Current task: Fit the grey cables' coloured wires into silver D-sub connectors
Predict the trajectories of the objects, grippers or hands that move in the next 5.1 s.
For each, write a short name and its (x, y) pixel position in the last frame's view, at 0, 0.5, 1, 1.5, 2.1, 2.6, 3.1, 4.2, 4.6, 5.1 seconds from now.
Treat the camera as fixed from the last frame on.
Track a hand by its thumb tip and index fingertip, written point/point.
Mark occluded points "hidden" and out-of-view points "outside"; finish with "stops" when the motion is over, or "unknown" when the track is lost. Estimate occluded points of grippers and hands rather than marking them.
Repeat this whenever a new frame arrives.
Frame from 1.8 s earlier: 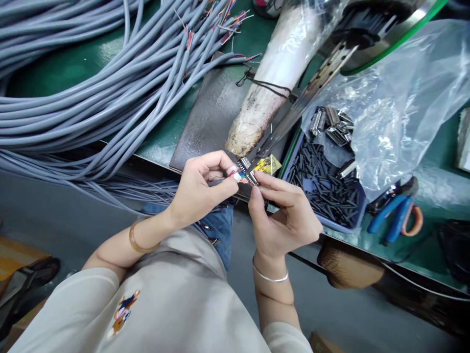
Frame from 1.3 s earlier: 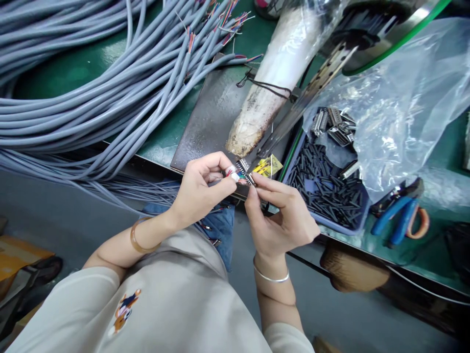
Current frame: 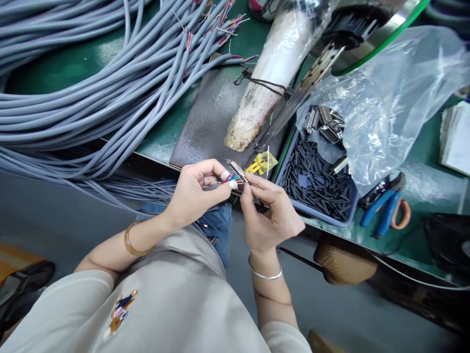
grey cable with silver D-sub connector: (236, 171) (240, 166) (240, 166) (238, 166) (239, 163) (241, 163) (240, 180) (237, 201) (237, 192) (235, 185)
thin silver solder wire: (268, 163) (267, 160) (267, 159) (267, 160) hidden hidden hidden (293, 175) (285, 173) (290, 166)
left hand: (243, 189)/(226, 185) (243, 181)/(228, 177) (251, 179)/(228, 176) (253, 180)/(232, 176) (253, 174)/(230, 173) (252, 174)/(230, 173) (238, 195)/(227, 193) (237, 220)/(232, 208) (236, 212)/(234, 204) (233, 192)/(226, 191)
right hand: (243, 186)/(246, 191) (245, 183)/(247, 191) (242, 182)/(245, 191) (243, 182)/(245, 189) (244, 180)/(245, 185) (242, 180)/(245, 184) (255, 192)/(257, 192) (250, 208)/(248, 200) (244, 204)/(242, 209) (318, 210)/(347, 208)

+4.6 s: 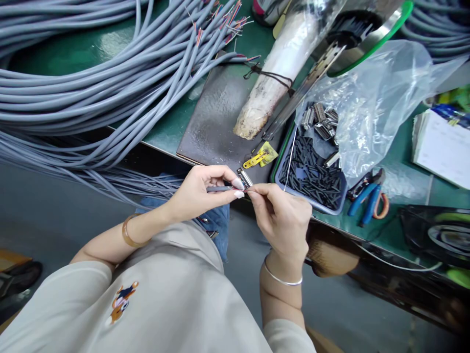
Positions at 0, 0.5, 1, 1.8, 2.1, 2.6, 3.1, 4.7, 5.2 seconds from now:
grey cable with silver D-sub connector: (245, 179) (243, 173) (243, 164) (254, 154) (250, 159) (248, 163) (247, 156) (249, 159) (247, 182)
thin silver solder wire: (290, 161) (297, 152) (278, 147) (274, 145) (278, 146) (294, 151) (280, 144) (273, 147) hidden
left hand: (244, 198)/(242, 190) (240, 179)/(233, 179) (235, 172)/(227, 174) (242, 162)/(236, 164) (241, 166)/(236, 167) (242, 170)/(237, 171) (234, 167)/(238, 167) (233, 175)/(243, 172) (229, 198)/(233, 182)
right hand: (250, 191)/(249, 196) (321, 191)/(349, 185) (244, 180)/(247, 185) (249, 170)/(254, 175) (249, 173)/(252, 179) (302, 190)/(325, 183) (251, 173)/(253, 177) (252, 175)/(255, 179) unknown

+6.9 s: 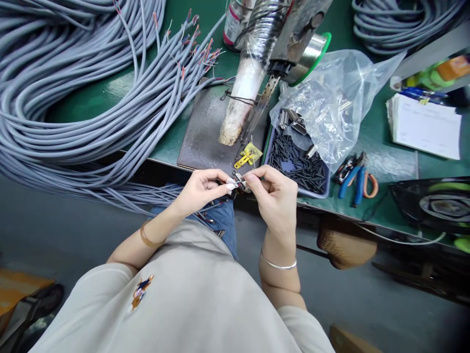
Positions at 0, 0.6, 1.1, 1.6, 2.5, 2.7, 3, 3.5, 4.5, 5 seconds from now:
grey cable with silver D-sub connector: (239, 181) (233, 183) (241, 180) (235, 181) (231, 167) (232, 164) (232, 156) (237, 155) stops
small black heat-shrink sleeve: (244, 178) (249, 183) (253, 186) hidden hidden hidden hidden hidden hidden hidden
left hand: (241, 190)/(233, 187) (231, 197)/(228, 182) (240, 190)/(236, 187) (243, 194)/(228, 192) (235, 176)/(223, 178) (236, 172)/(222, 173) (235, 167)/(222, 167) (238, 161)/(224, 162) stops
right hand: (246, 174)/(244, 184) (233, 186)/(240, 195) (260, 184)/(256, 182) (242, 190)/(237, 191) (290, 179)/(295, 169) (249, 179)/(252, 178) (243, 173)/(247, 177) (243, 168)/(244, 170) (240, 168)/(243, 174) (238, 165)/(240, 169)

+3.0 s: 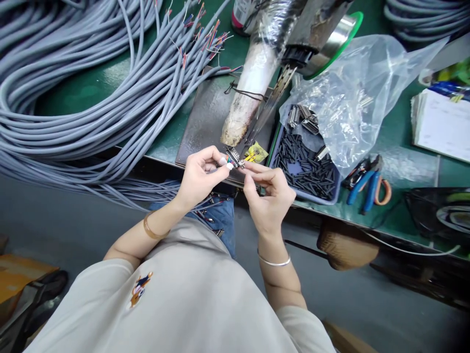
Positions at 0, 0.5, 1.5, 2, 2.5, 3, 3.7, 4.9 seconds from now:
grey cable with silver D-sub connector: (234, 157) (239, 156) (237, 158) (238, 156) (240, 171) (242, 187) (229, 180) (234, 155)
thin silver solder wire: hidden hidden hidden hidden hidden (284, 145) (302, 180) hidden
left hand: (237, 169)/(222, 168) (240, 163)/(225, 164) (236, 166)/(223, 168) (236, 164)/(225, 165) (236, 183)/(226, 181) (239, 200)/(231, 199) (231, 185)/(219, 184) (240, 159)/(226, 162)
right hand: (245, 175)/(249, 181) (245, 170)/(246, 173) (241, 170)/(245, 177) (240, 167)/(242, 172) (271, 174)/(269, 173) (320, 182)/(329, 184) (308, 216)/(308, 218) (247, 175)/(248, 179)

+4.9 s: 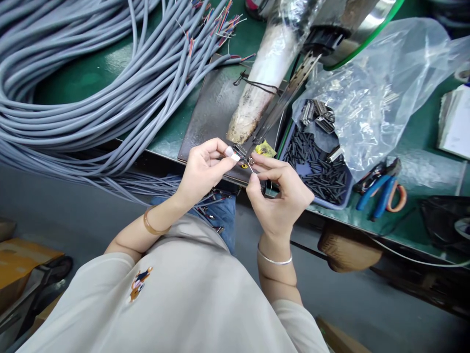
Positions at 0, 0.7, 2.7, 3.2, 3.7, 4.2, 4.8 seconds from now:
grey cable with bare coloured wires: hidden hidden hidden (125, 123) (307, 229) (239, 185) (235, 185)
thin silver solder wire: hidden hidden hidden (329, 183) (357, 199) hidden hidden
left hand: (246, 158)/(230, 161) (245, 160)/(229, 162) (211, 176)/(210, 179) (139, 120)/(137, 118) (212, 143)/(183, 112) (248, 196)/(231, 184) (244, 199)/(231, 186)

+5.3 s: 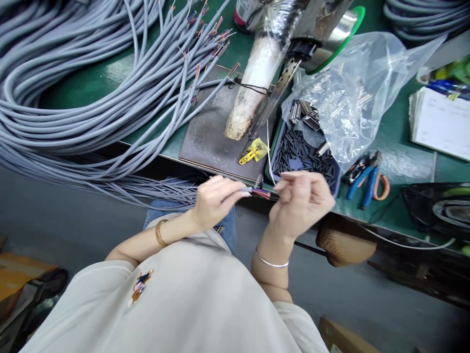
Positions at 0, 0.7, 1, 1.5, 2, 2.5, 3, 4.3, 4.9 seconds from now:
grey cable with bare coloured wires: (250, 191) (231, 175) (235, 180) (236, 182) stops
thin silver solder wire: (269, 155) (266, 150) (267, 148) (266, 148) (265, 147) (264, 146) (262, 146) (264, 146) (262, 151)
left hand: (253, 198)/(246, 200) (237, 180)/(229, 181) (241, 188)/(234, 186) (239, 184)/(233, 190) (240, 188)/(234, 191) (242, 188)/(235, 190) (240, 189)/(235, 193) (241, 192)/(235, 192) (238, 188)/(237, 188)
right hand: (297, 173)/(280, 177) (249, 184)/(243, 191) (243, 180)/(241, 184) (242, 179)/(240, 184) (240, 178)/(242, 186) (244, 179)/(247, 184) (241, 180)/(246, 187) (245, 183)/(241, 185) (247, 184)/(245, 186)

